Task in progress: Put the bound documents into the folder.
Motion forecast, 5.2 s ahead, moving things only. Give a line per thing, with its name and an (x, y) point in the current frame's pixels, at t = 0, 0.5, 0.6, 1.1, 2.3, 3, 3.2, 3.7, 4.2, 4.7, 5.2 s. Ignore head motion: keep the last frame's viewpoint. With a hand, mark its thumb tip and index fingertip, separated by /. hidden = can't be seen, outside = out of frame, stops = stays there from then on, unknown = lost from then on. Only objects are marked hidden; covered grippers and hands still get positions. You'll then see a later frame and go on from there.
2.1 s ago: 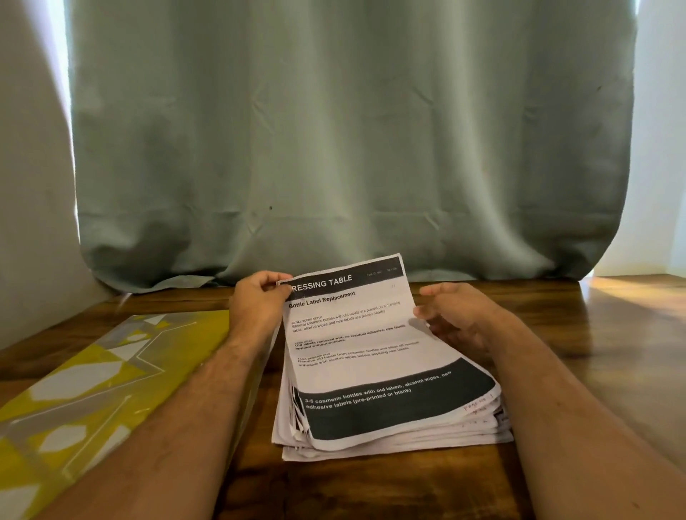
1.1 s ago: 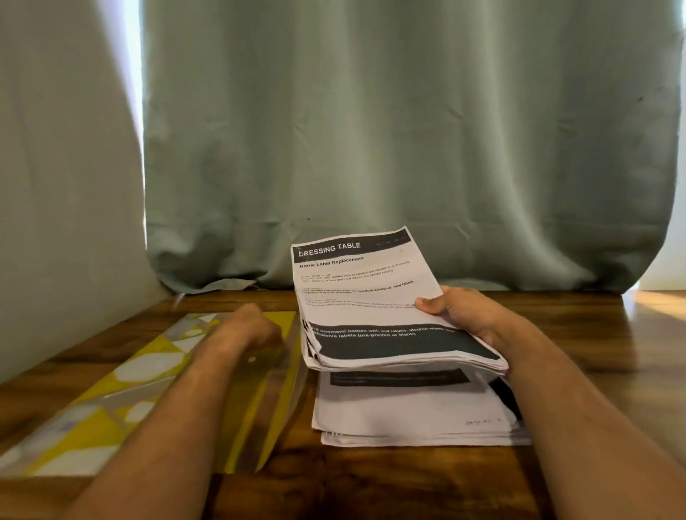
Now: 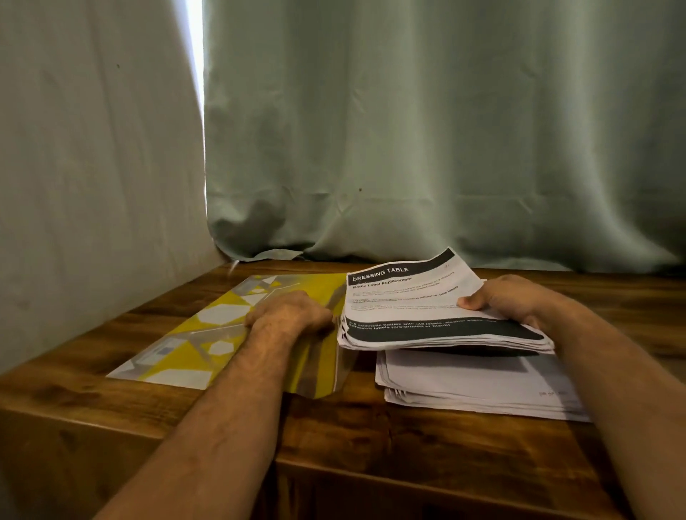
yellow patterned plastic folder: (238, 330) (236, 328) (237, 326) (250, 330) (262, 325) (245, 325) (249, 325) (260, 326) (270, 327) (277, 330) (270, 328)
"Bottle Label Replacement" document bundle: (423, 308) (423, 325) (416, 329) (381, 301) (370, 304) (357, 343) (306, 350) (314, 357) (323, 365) (331, 372) (327, 349)
left hand: (342, 320)/(308, 314) (310, 282)/(307, 282) (309, 275)/(312, 275) (332, 265)/(331, 261) (328, 243)/(328, 231) (311, 239)/(302, 248) (255, 300)/(221, 298) unknown
right hand: (459, 307)/(463, 306) (451, 316)/(449, 312) (442, 312)/(435, 308) (397, 286)/(400, 282) (355, 291)/(359, 278) (311, 301)/(321, 295) (291, 335)/(278, 335) unknown

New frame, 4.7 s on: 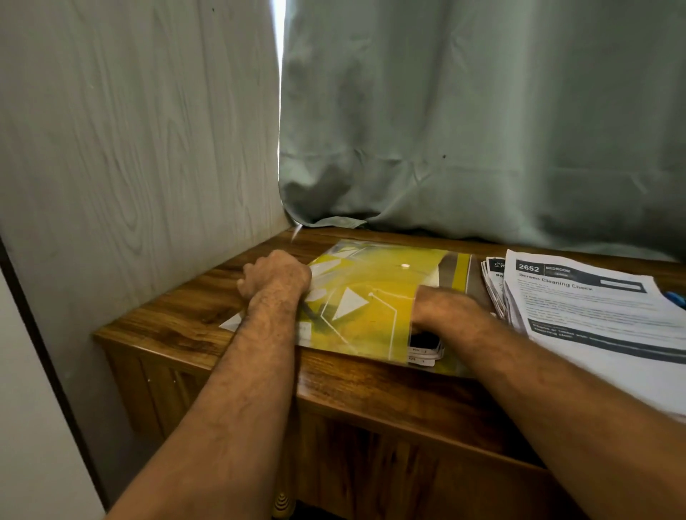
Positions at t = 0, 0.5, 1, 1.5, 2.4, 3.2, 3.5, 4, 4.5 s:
yellow patterned plastic folder: (354, 298) (348, 295) (347, 291) (349, 314) (344, 296) stops
"Bottle Label Replacement" document bundle: (423, 345) (417, 322) hidden hidden hidden hidden hidden hidden hidden
"2652 Screen Cleaning Check" document bundle: (600, 322) (600, 322) (600, 322) (600, 322) (600, 322) (646, 328) (660, 324) (649, 259) (623, 282)
left hand: (300, 263)/(278, 264) (290, 252)/(275, 272) (276, 252)/(264, 264) (378, 265)/(382, 266) (502, 262)/(500, 268) (526, 262)/(515, 270) (534, 257)/(537, 260) (495, 234)/(497, 233) (431, 230)/(449, 232)
right hand: (388, 322)/(412, 311) (412, 284)/(414, 283) (421, 281)/(420, 260) (432, 274)/(426, 272) (599, 296)/(593, 297) (595, 297)/(586, 296) (597, 295)/(587, 292) (646, 235)/(675, 224) (598, 269)/(588, 260)

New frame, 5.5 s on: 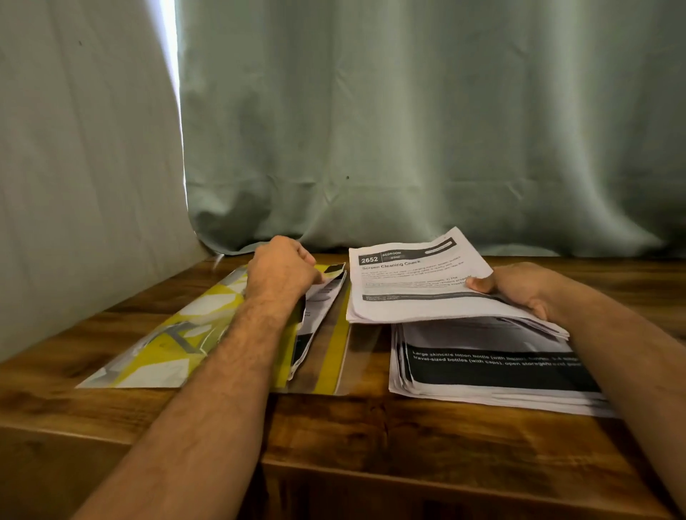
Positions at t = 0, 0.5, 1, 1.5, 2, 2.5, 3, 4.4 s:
yellow patterned plastic folder: (220, 327) (221, 330) (221, 329) (215, 327) (217, 327) (227, 324) (230, 323) (254, 332)
"2652 Screen Cleaning Check" document bundle: (429, 282) (431, 295) (432, 294) (429, 296) (420, 304) (379, 300) (383, 284) hidden
left hand: (321, 276)/(312, 269) (334, 308)/(303, 294) (331, 324)/(302, 306) (306, 294)/(286, 259) (323, 290)/(301, 261) (320, 271)/(324, 260) (314, 236)/(325, 227) (348, 270)/(355, 265)
right hand: (463, 288)/(468, 295) (465, 298)/(470, 306) (467, 297)/(470, 308) (466, 296)/(469, 306) (454, 296)/(445, 294) (418, 282)/(415, 278) (412, 270)/(416, 264) (363, 312)/(363, 309)

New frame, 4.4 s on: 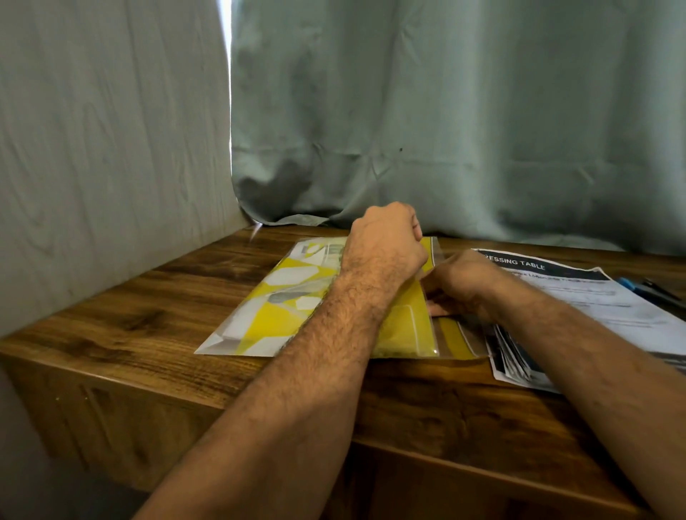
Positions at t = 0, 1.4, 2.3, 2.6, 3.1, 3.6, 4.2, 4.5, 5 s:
yellow patterned plastic folder: (322, 300) (388, 290) (388, 290) (388, 290) (388, 290) (388, 290) (352, 296) (336, 296) (337, 289)
"Dressing Table" skincare lotion document bundle: (579, 311) (579, 311) (656, 326) (664, 322) outside (647, 234) (596, 290) (577, 291) (561, 287)
left hand: (410, 245)/(418, 240) (461, 248)/(474, 257) (495, 273)/(489, 258) (493, 273)/(490, 258) (511, 231)/(508, 244) (476, 224)/(486, 223) (441, 290)/(397, 245) (412, 267)/(401, 247) (396, 222)/(400, 212)
right hand: (417, 292)/(417, 289) (568, 301)/(556, 296) (632, 278)/(643, 281) (622, 266)/(611, 264) (652, 251)/(649, 261) (594, 256)/(572, 245) (580, 292)/(565, 283) (580, 296)/(563, 286) (567, 291)/(541, 281)

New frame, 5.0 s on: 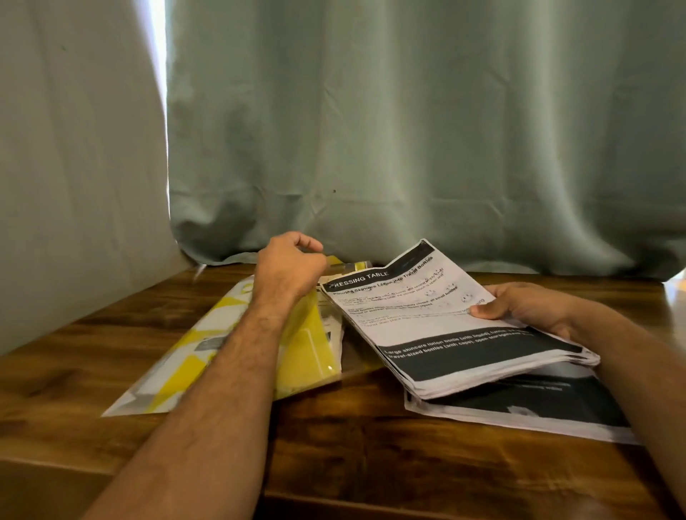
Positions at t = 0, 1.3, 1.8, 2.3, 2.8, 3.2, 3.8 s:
yellow patterned plastic folder: (236, 338) (246, 342) (257, 340) (273, 343) stops
"3800" baby bottle document bundle: (525, 395) (525, 395) (525, 395) (525, 395) (525, 395) (482, 353) (487, 356)
left hand: (319, 262)/(323, 253) (338, 258)/(341, 245) (350, 272)/(351, 260) (371, 301)/(374, 303) (389, 337)/(427, 313) (377, 329)/(396, 306) (377, 329)/(399, 302)
right hand: (473, 317)/(455, 308) (363, 315)/(345, 306) (362, 317)/(354, 314) (397, 304)/(395, 305) (512, 310)/(526, 308) (505, 303)/(520, 307) (523, 326)/(514, 323)

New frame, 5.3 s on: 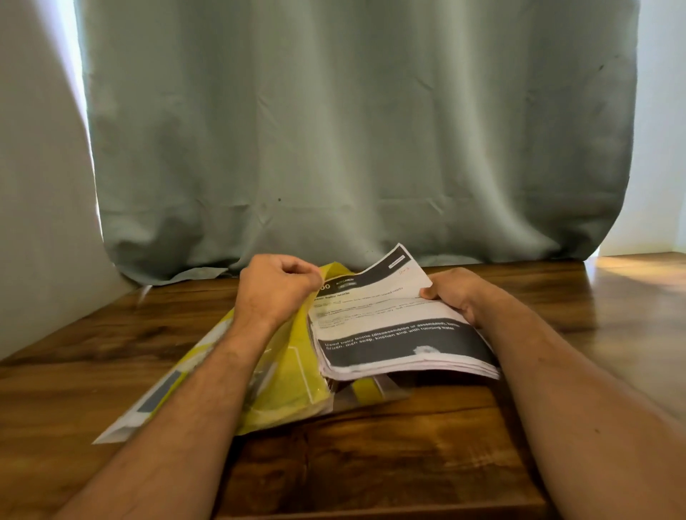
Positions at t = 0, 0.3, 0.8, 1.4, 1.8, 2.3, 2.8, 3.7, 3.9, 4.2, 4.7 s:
yellow patterned plastic folder: (241, 359) (264, 360) (278, 362) (262, 364) (263, 366) (284, 366) (282, 369) (283, 363) (294, 365) (308, 337) (309, 283)
"3800" baby bottle document bundle: (391, 319) (392, 309) (395, 307) (346, 330) (314, 346) (272, 366) (272, 366) (278, 362) (289, 363) (303, 337) (309, 287)
left hand: (324, 279)/(324, 275) (323, 267)/(319, 260) (331, 261)/(331, 263) (345, 272)/(347, 271) (351, 281)/(351, 286) (334, 338)/(328, 321) (312, 328)/(316, 322) (281, 326)/(242, 316) (258, 313)/(231, 317) (254, 280)/(258, 283) (266, 273)/(257, 266)
right hand: (422, 295)/(416, 293) (431, 285)/(429, 280) (424, 269)/(413, 261) (358, 326)/(341, 318) (366, 310)/(360, 316) (380, 314)/(383, 314) (359, 325)/(339, 326) (353, 311)/(365, 312) (361, 323)/(381, 331) (388, 300)/(400, 309) (413, 269)/(405, 266)

